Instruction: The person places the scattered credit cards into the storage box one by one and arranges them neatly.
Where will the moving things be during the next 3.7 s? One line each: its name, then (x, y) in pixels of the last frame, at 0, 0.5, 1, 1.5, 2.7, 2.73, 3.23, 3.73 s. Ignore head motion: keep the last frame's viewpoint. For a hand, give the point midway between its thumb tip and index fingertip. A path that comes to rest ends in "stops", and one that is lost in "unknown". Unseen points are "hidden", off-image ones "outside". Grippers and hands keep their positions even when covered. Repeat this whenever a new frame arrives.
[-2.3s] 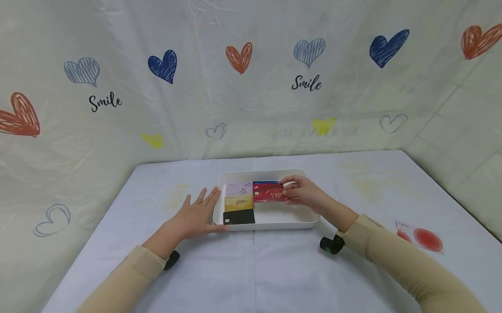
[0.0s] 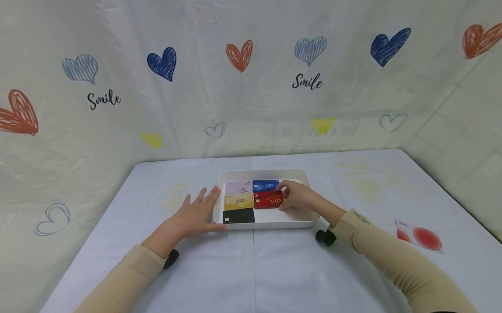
right hand: (284, 200) (284, 201) (284, 200) (284, 199) (303, 186) (305, 186) (333, 187) (367, 199)

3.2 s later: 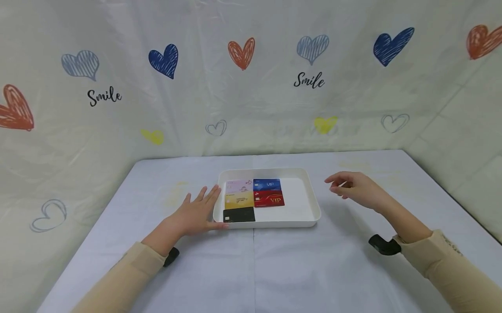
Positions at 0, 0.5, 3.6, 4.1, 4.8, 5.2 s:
white card with red circles: (421, 236) (421, 236) (415, 234) (401, 217) (371, 197) (355, 193)
right hand: (335, 187) (368, 199) (436, 229) (426, 214) (395, 194) (377, 190)

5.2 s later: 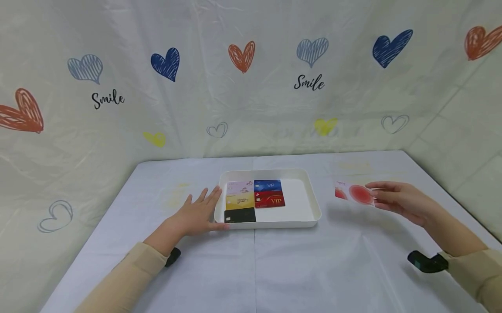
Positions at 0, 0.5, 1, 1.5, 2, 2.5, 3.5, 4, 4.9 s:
white card with red circles: (355, 193) (337, 194) (316, 193) (300, 196) (282, 197) (272, 199) (272, 211) stops
right hand: (377, 191) (356, 190) (335, 190) (320, 191) (302, 193) (290, 194) (287, 205) (286, 212) (287, 214)

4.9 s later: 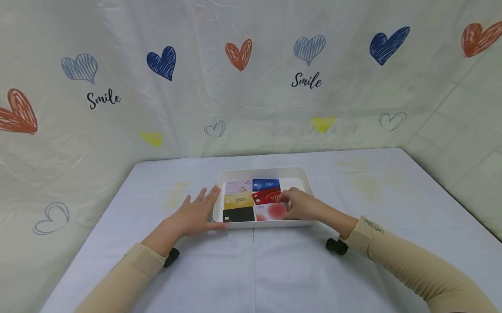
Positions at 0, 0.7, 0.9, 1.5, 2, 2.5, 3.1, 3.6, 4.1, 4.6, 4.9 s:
right hand: (286, 213) (286, 210) (286, 210) (285, 197) (284, 195) (285, 197) (287, 196) (286, 198) (284, 199) (284, 204) (285, 213)

